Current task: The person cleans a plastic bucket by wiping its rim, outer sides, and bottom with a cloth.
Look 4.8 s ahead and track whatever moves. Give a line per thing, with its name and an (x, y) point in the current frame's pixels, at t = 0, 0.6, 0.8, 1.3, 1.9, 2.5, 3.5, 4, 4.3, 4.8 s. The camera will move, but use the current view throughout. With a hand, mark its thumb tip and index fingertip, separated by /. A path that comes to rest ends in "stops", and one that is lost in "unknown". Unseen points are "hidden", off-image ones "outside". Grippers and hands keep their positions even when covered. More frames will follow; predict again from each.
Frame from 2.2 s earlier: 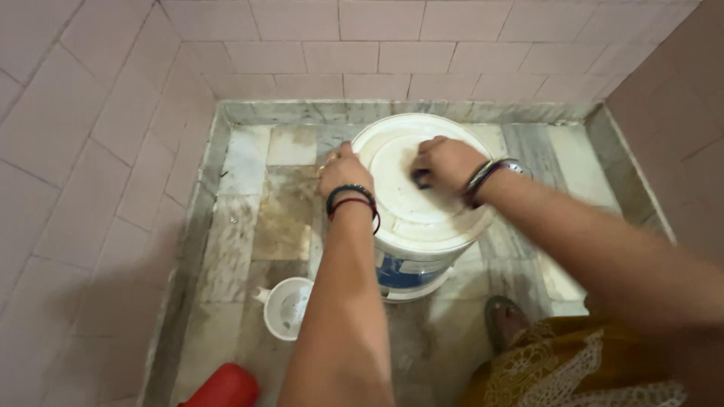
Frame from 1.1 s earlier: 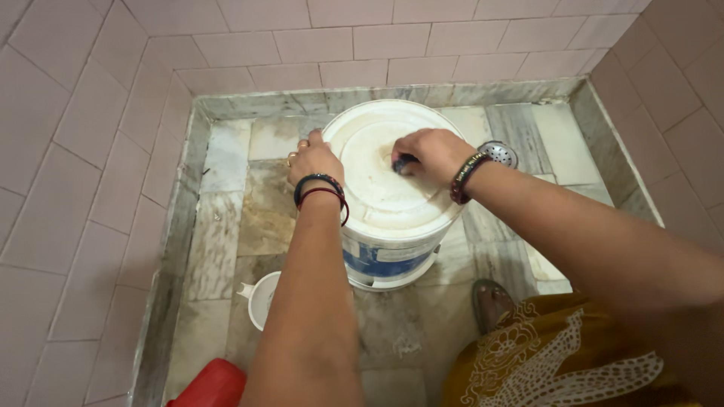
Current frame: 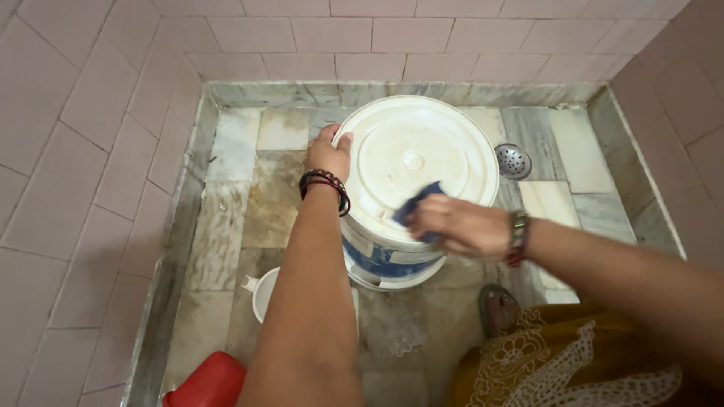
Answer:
dark blue scrubbing cloth: (419, 211) (425, 213) (414, 213) (382, 210) (378, 223) (476, 203) (398, 240) (440, 216) (465, 201) (488, 165)
left hand: (349, 135)/(337, 127) (341, 135)/(330, 125) (340, 134)/(327, 123) (341, 137)/(329, 124) (340, 139)/(330, 123) (342, 139)/(332, 124) (345, 145)/(338, 132) (352, 157)/(331, 133) (389, 171)/(344, 154) (390, 173)/(358, 152)
right hand: (426, 240)/(409, 232) (435, 219)/(422, 210) (423, 215)/(404, 208) (390, 218)/(380, 207) (388, 237)/(378, 226) (467, 223)/(459, 216) (411, 240)/(402, 236) (465, 213)/(464, 212) (465, 204)/(463, 203) (478, 190)/(472, 190)

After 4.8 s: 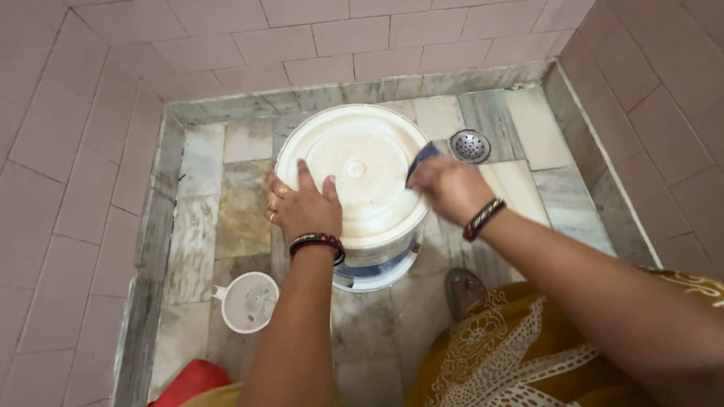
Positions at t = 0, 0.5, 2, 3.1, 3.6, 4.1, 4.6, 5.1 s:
dark blue scrubbing cloth: (422, 162) (414, 150) (299, 142) (308, 151) (354, 135) (394, 200) (302, 166) (392, 234)
left hand: (330, 179)/(298, 161) (328, 179)/(300, 161) (297, 182)/(280, 166) (293, 182)/(276, 167) (291, 180)/(276, 165) (289, 176)/(281, 161) (285, 169)/(287, 153) (289, 172)/(279, 160)
right hand: (415, 187)/(410, 187) (414, 150)/(413, 149) (297, 154)/(296, 126) (306, 162)/(297, 125) (355, 149)/(345, 116) (426, 230)/(379, 219) (301, 185)/(287, 158) (397, 251)/(374, 233)

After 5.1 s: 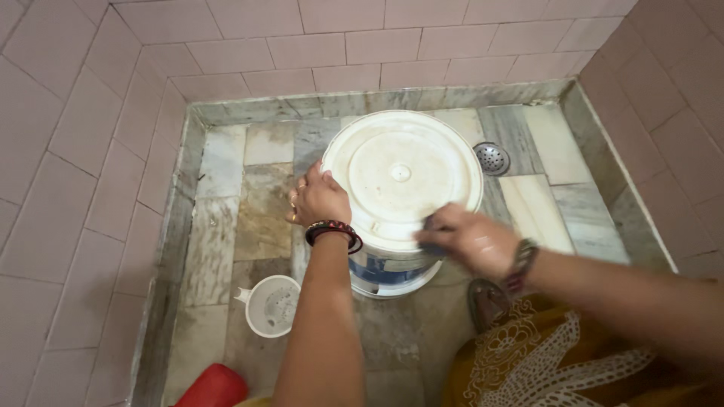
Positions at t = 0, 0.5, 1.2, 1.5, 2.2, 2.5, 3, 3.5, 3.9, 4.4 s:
dark blue scrubbing cloth: (433, 237) (478, 205) (444, 132) (475, 168) (330, 144) (416, 113) (329, 166) (402, 205) (372, 139) (409, 200)
left hand: (328, 175)/(318, 164) (332, 177)/(321, 167) (334, 178)/(324, 167) (333, 175)/(323, 170) (333, 174)/(323, 161) (332, 174)/(320, 163) (305, 164)/(316, 165) (325, 163)/(322, 152) stops
right hand: (438, 253)/(416, 236) (485, 218)/(474, 208) (451, 134)/(447, 130) (481, 172)/(479, 167) (345, 144)/(335, 140) (420, 114)/(420, 106) (350, 187)/(335, 185) (405, 240)/(395, 227) (356, 153)/(350, 146) (401, 227)/(399, 189)

